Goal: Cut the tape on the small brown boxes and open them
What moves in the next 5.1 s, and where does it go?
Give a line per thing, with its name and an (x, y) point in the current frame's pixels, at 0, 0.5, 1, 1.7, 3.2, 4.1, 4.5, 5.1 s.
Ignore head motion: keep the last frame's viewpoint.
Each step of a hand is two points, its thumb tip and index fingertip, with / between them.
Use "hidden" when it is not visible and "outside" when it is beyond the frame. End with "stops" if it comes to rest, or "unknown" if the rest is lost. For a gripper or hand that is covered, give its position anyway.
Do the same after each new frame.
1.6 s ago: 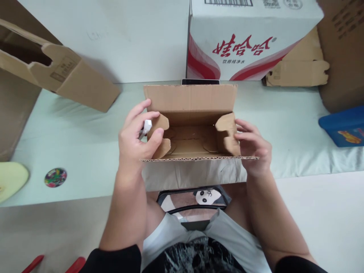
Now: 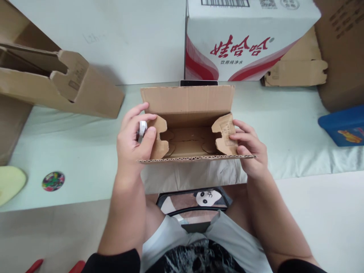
small brown cardboard box: (190, 127) (190, 127) (191, 129) (194, 137) stops
white utility knife: (142, 130) (142, 130) (141, 131) hidden (140, 137) stops
left hand: (154, 127)/(157, 119) (153, 127)/(157, 120) (134, 137)/(157, 124) unknown
right hand: (235, 149)/(229, 139) (240, 151)/(227, 139) (233, 154)/(227, 136) (234, 149)/(235, 127) (244, 139)/(224, 126) (242, 139)/(223, 128) (240, 138)/(222, 128) (240, 136)/(220, 129)

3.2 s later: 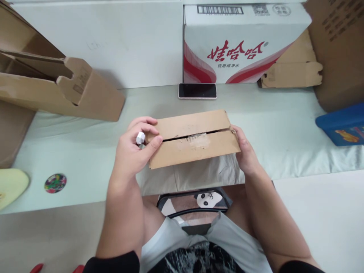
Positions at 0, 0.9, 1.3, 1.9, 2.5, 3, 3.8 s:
small brown cardboard box: (192, 139) (192, 139) (192, 139) (192, 139) (185, 137) (183, 130) (215, 122)
white utility knife: (140, 139) (140, 139) (140, 139) (139, 139) (129, 137) (111, 135) (150, 142)
left hand: (161, 136)/(156, 137) (161, 135)/(155, 136) (160, 135)/(155, 136) (159, 135)/(156, 136) (151, 133)/(145, 133) (140, 125)/(134, 129) (170, 140)/(172, 134)
right hand: (241, 139)/(222, 127) (239, 139)/(221, 129) (237, 139)/(220, 129) (237, 137)/(218, 130) (229, 143)/(214, 132) (248, 142)/(220, 125) (263, 145)/(253, 111)

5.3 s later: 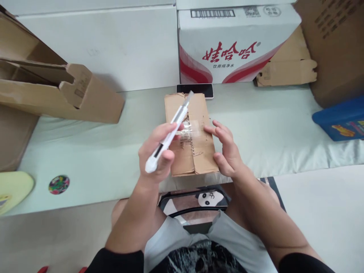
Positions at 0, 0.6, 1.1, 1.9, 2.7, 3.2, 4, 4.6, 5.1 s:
small brown cardboard box: (191, 136) (192, 126) (191, 134) (191, 134) (191, 134) (190, 131) stops
white utility knife: (169, 133) (204, 154) (309, 141) (245, 128) (237, 148) (237, 153) (230, 165) (240, 163) (226, 163)
left hand: (172, 155)/(178, 125) (206, 163)/(218, 147) (195, 151)/(186, 127) (193, 152)/(185, 127) (193, 152)/(186, 128) (194, 151)/(186, 127) stops
right hand: (212, 156)/(205, 127) (208, 155)/(200, 138) (289, 111)/(259, 117) (221, 123)/(227, 123) (203, 138)/(200, 137) (203, 140)/(202, 139) (197, 143)/(198, 141) (204, 146)/(203, 148) (200, 141)/(198, 139)

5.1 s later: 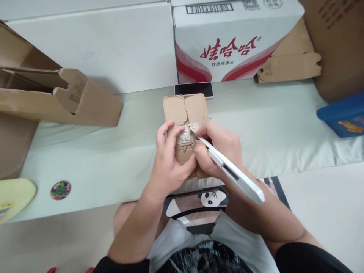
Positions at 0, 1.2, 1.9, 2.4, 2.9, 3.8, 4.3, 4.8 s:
small brown cardboard box: (188, 134) (187, 134) (187, 134) (188, 134) (189, 136) (167, 136) (170, 143) (187, 147)
white utility knife: (229, 167) (232, 170) (230, 174) (225, 177) (263, 174) (209, 121) (198, 126) (261, 125)
left hand: (195, 152)/(186, 131) (192, 150)/(186, 131) (190, 148)/(186, 130) (191, 147)/(186, 131) (180, 145)/(183, 130) (143, 136)/(138, 127) (172, 154)/(159, 125) (188, 160)/(177, 140)
right hand: (200, 144)/(198, 142) (200, 148)/(200, 145) (199, 149)/(200, 148) (197, 149)/(201, 149) (208, 155)/(215, 166) (217, 131)/(212, 125) (195, 141)/(196, 138) (201, 132)/(210, 129)

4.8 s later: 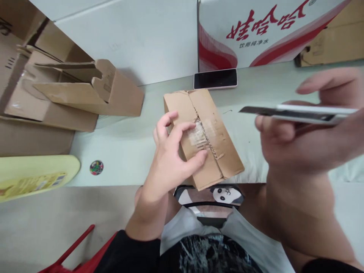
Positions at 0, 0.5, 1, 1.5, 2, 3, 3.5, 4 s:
small brown cardboard box: (203, 138) (192, 136) (190, 136) (217, 155) stops
white utility knife: (304, 114) (217, 144) (214, 148) (304, 139) (299, 129) (269, 95) (286, 96) (311, 103)
left hand: (203, 152)/(194, 130) (195, 144)/(189, 125) (196, 145)/(188, 125) (210, 164)/(214, 133) (212, 165)/(216, 134) (214, 162)/(218, 138) (213, 158)/(218, 138) (208, 155)/(212, 137)
right hand: (221, 122)/(233, 119) (199, 143)/(200, 138) (201, 159)/(201, 141) (241, 137)/(246, 145) (225, 147)/(227, 148) (221, 143)/(230, 152) (223, 140)/(234, 148) (247, 120)/(254, 133)

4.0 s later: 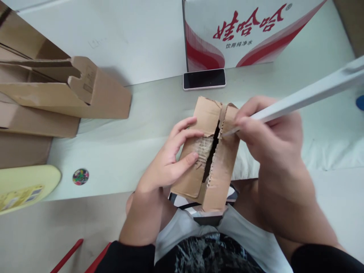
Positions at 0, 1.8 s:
small brown cardboard box: (209, 155) (172, 111)
white utility knife: (296, 101) (227, 117)
left hand: (201, 156)/(205, 137) (124, 130)/(142, 124)
right hand: (237, 120)/(245, 131) (211, 130)/(206, 110)

